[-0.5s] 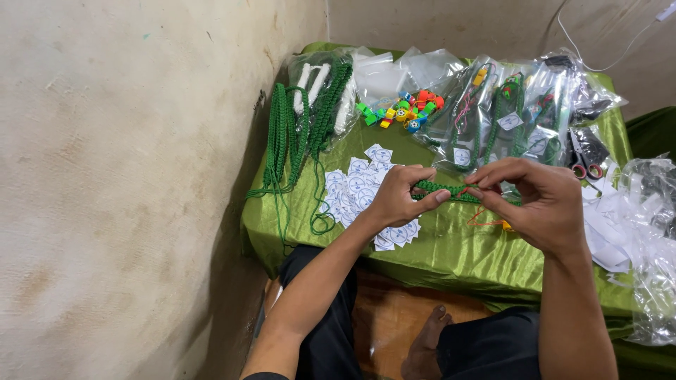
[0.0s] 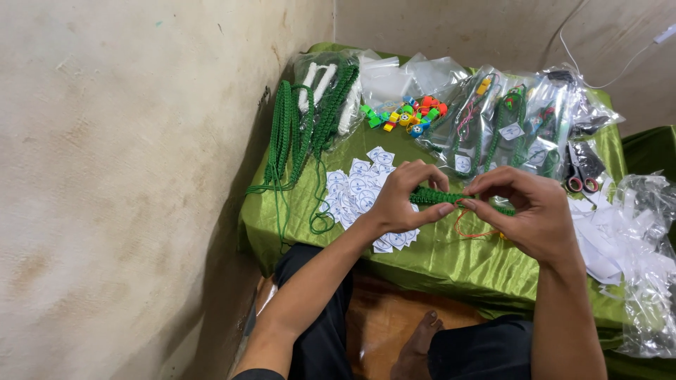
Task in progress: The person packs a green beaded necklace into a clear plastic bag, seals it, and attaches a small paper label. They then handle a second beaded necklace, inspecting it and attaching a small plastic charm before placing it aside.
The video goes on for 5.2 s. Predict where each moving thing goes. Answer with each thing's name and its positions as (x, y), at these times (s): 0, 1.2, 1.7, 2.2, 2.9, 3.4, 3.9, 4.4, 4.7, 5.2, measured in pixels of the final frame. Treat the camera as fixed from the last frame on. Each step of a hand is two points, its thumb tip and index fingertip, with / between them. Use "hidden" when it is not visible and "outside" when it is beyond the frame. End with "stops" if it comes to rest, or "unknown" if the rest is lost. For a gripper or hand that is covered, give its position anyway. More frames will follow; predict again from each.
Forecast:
green braided necklace cord: (449, 198) (447, 192) (450, 199) (459, 198) (464, 200) (456, 200) stops
yellow soccer whistle charm with red string: (500, 233) (456, 223) (464, 229) (461, 221) (457, 221) (458, 225) (480, 172) (486, 161) (436, 178) (428, 154)
left hand: (452, 210)/(441, 194) (440, 182)/(440, 193) (434, 187)/(444, 183) (450, 196)/(442, 194) (448, 209)/(444, 200) (444, 214)/(439, 209) (439, 189)/(434, 185) (436, 178)/(437, 177) (424, 162)/(429, 164) (418, 160)/(426, 156)
right hand: (471, 211)/(475, 193) (449, 193)/(453, 183) (468, 215)/(463, 199) (459, 200)/(466, 178) (463, 207)/(464, 193) (465, 221)/(473, 204) (576, 163)/(600, 152) (605, 155)/(619, 145) (568, 170)/(577, 156) (603, 168)/(619, 155)

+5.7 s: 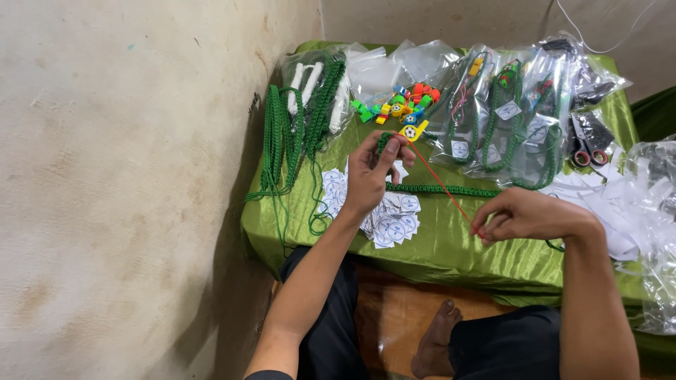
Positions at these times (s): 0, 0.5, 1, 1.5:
yellow soccer whistle charm with red string: (412, 132) (430, 150) (463, 170) (465, 170)
left hand: (395, 143)/(403, 142) (404, 153)/(414, 160) (426, 164)/(432, 163) (431, 167)/(434, 161)
right hand: (491, 242)/(476, 236) (462, 212)/(461, 185) (448, 178)/(451, 168) (442, 172)/(443, 164)

